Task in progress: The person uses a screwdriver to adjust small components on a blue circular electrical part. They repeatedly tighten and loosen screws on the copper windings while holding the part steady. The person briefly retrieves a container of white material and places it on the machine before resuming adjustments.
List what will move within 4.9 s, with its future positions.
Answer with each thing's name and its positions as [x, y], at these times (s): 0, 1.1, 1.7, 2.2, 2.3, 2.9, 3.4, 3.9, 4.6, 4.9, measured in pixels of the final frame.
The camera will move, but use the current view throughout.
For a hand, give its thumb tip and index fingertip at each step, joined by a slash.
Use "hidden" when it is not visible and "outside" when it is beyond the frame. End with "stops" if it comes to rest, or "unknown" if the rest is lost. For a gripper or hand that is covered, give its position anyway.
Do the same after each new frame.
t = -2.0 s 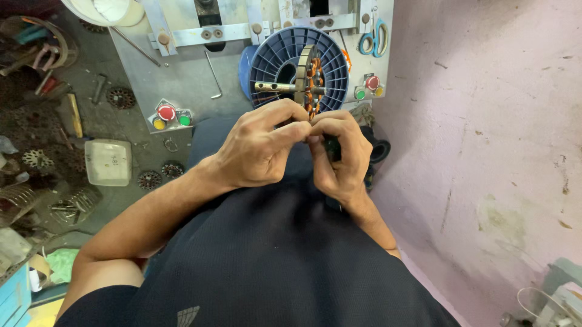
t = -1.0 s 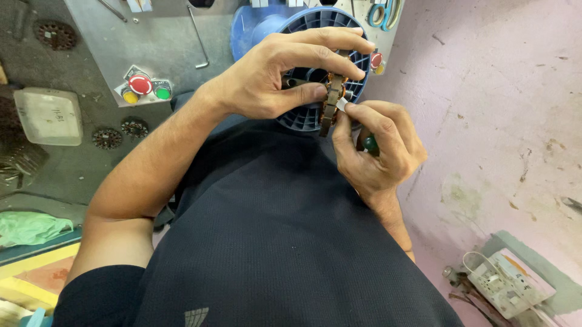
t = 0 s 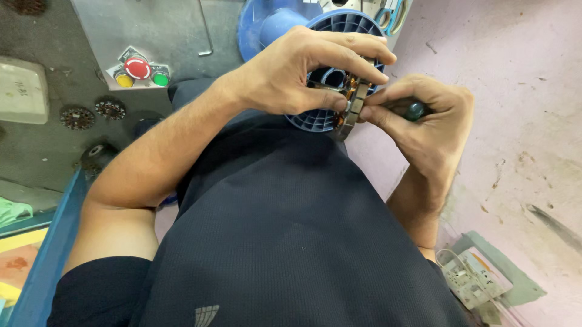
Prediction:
copper-wound motor stator with shaft: [356, 96] [357, 98] [368, 100] [365, 102] [365, 101] [370, 100] [364, 104] [358, 103] [369, 109] [380, 99]
green-handled screwdriver: [414, 111] [428, 153] [361, 171] [425, 150] [414, 157] [452, 132] [435, 122] [399, 75] [382, 63] [448, 125]
left hand: [346, 115]/[381, 79] [348, 143]/[382, 88] [347, 111]/[389, 80] [358, 111]/[377, 91] [356, 111]/[375, 91] [359, 100]/[393, 78] [360, 111]/[382, 85] [345, 140]/[400, 84] [349, 162]/[414, 83] [401, 155]/[418, 124]
right hand: [361, 111]/[376, 99] [404, 141]/[487, 161] [356, 142]/[343, 205] [399, 133]/[461, 163] [394, 139]/[445, 174] [434, 111]/[523, 132] [396, 112]/[489, 112] [390, 66]/[389, 55] [369, 55]/[380, 48] [423, 100]/[450, 101]

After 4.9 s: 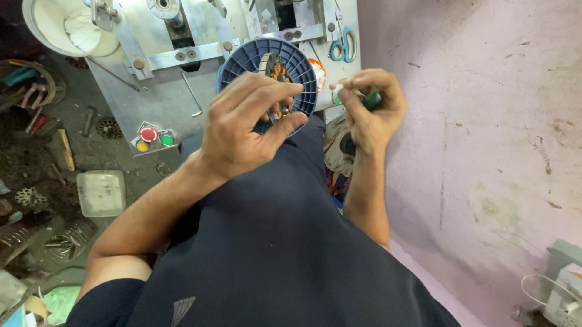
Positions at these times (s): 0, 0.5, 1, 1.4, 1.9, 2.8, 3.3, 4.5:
copper-wound motor stator with shaft: [276, 84] [276, 84] [263, 96] [269, 99] [269, 101] [257, 106] [257, 108] [266, 103]
green-handled screwdriver: [370, 101] [323, 141] [311, 133] [307, 131] [297, 125] [308, 98] [354, 81] [307, 106]
small white insulation piece: [337, 89] [289, 131] [281, 108] [277, 107] hidden hidden hidden hidden
left hand: [306, 122]/[299, 92] [283, 131]/[280, 124] [250, 102]/[251, 67] [269, 118]/[274, 93] [269, 110]/[274, 91] [260, 116]/[261, 89] [271, 147]/[262, 76] [266, 112]/[270, 88]
right hand: [342, 89]/[360, 82] [291, 128]/[297, 123] [284, 112]/[290, 105] [280, 111]/[282, 105] [278, 111]/[276, 109] [281, 108]/[281, 100] [359, 79]/[381, 62] [293, 103]/[346, 89]

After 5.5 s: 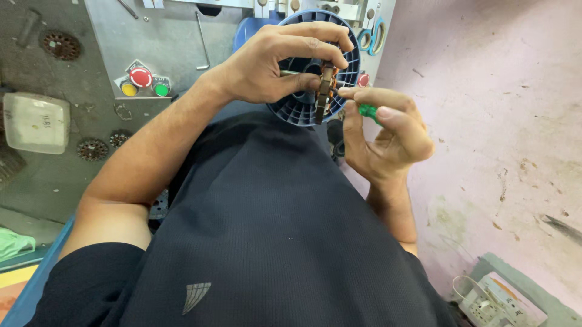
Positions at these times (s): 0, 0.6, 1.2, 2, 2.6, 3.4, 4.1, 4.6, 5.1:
copper-wound motor stator with shaft: [326, 84] [335, 85] [353, 85] [351, 82] [328, 81] [321, 81] [313, 91] [308, 87] [313, 83]
green-handled screwdriver: [366, 110] [355, 71] [352, 66] [373, 151] [367, 128] [349, 124] [366, 94] [365, 88] [386, 87]
small white insulation piece: hidden hidden hidden [343, 136] [341, 100] [328, 91] [325, 93] hidden hidden
left hand: [320, 90]/[341, 64] [312, 90]/[342, 64] [331, 94]/[359, 61] [344, 134]/[348, 129] [317, 98]/[317, 84] [316, 93]/[330, 69] [310, 99]/[328, 63] [315, 94]/[329, 61] [297, 86]/[324, 43]
right hand: [348, 96]/[386, 99] [350, 68]/[352, 60] [346, 65]/[351, 57] [344, 134]/[357, 134] [343, 102]/[353, 97] [330, 93]/[333, 92] [326, 95]/[333, 87] [321, 90]/[332, 83] [393, 77]/[423, 55]

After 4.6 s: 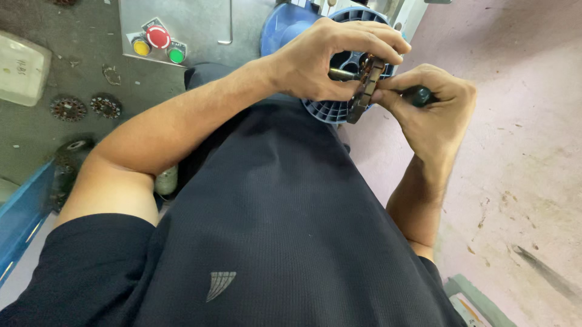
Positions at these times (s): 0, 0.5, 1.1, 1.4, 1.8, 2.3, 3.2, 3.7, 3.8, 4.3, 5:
copper-wound motor stator with shaft: [367, 82] [378, 77] [384, 80] [381, 82] [379, 83] [376, 84] [379, 89] [380, 88] [381, 89] [390, 83] [411, 87]
green-handled screwdriver: [419, 95] [434, 100] [419, 151] [379, 143] [428, 132] [406, 144] [460, 114] [429, 111] [431, 130] [381, 83] [404, 82]
left hand: [367, 91]/[397, 60] [355, 79]/[402, 40] [360, 106]/[410, 50] [372, 98]/[392, 76] [368, 102]/[385, 80] [367, 104]/[384, 80] [375, 93]/[401, 71] [376, 94]/[401, 71] [376, 95]/[409, 70] [383, 69]/[417, 32] [417, 76]/[433, 54]
right hand: [372, 89]/[386, 84] [446, 91]/[478, 75] [399, 133]/[460, 177] [363, 135]/[384, 172] [408, 119]/[461, 152] [394, 127]/[433, 163] [434, 97]/[519, 120] [407, 97]/[449, 111] [406, 114]/[451, 143] [378, 78]/[381, 71] [397, 71]/[400, 68]

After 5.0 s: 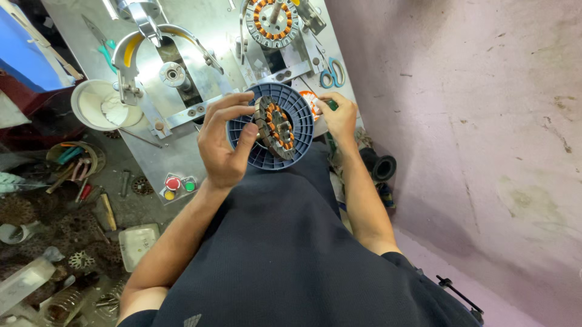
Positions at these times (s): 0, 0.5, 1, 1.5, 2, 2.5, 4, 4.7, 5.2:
copper-wound motor stator with shaft: [275, 127] [260, 130] [260, 130] [255, 143] [260, 141] [259, 145] [256, 144] [263, 147] [262, 147]
green-handled screwdriver: [331, 104] [331, 158] [291, 169] [294, 163] [287, 162] [282, 147] [303, 156] [285, 152] [290, 133]
small white insulation piece: [315, 100] [291, 146] [260, 163] [269, 148] [260, 147] hidden hidden hidden hidden
left hand: [257, 125]/[252, 109] [284, 148]/[280, 138] [254, 163]/[253, 160] [242, 152]/[238, 128] [257, 154]/[254, 136] [254, 152]/[252, 134] [274, 178]/[242, 122] [259, 156]/[257, 137] [258, 151]/[257, 135]
right hand: [319, 101]/[320, 98] [296, 146]/[301, 140] [266, 157]/[262, 155] [273, 151]/[275, 145] [265, 148]/[261, 143] [263, 152]/[258, 147] [293, 153]/[328, 141] [275, 150]/[294, 156] [279, 134]/[298, 120]

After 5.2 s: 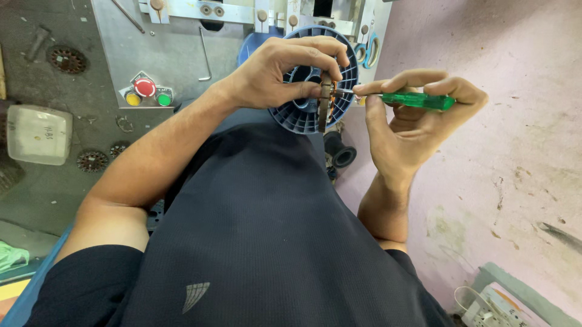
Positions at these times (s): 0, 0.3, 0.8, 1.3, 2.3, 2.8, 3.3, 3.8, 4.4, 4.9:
copper-wound motor stator with shaft: [326, 93] [326, 94] [328, 90] [334, 90] [340, 78] [340, 78] [340, 78] [329, 92] stops
green-handled screwdriver: [398, 98] [391, 67] [460, 110] [444, 120] [416, 138] [386, 160] [369, 143] [368, 133] [365, 130] [359, 120]
small white insulation piece: hidden hidden hidden hidden [389, 111] [356, 131] [343, 122] [339, 101] [337, 96] hidden
left hand: [323, 97]/[337, 78] [321, 99]/[338, 79] [322, 99]/[343, 61] [322, 90]/[349, 48] [381, 130]/[397, 108] [346, 126]/[357, 122] [333, 124]/[338, 115] [324, 104]/[345, 70] [322, 101]/[337, 73] [322, 94]/[338, 72]
right hand: [375, 91]/[430, 91] [371, 71]/[413, 55] [459, 91]/[494, 96] [333, 77]/[338, 70] [396, 116]/[406, 112] [355, 132]/[369, 127] [349, 120]/[357, 115] [338, 105]/[349, 99] [336, 102]/[345, 95] [337, 99]/[335, 94]

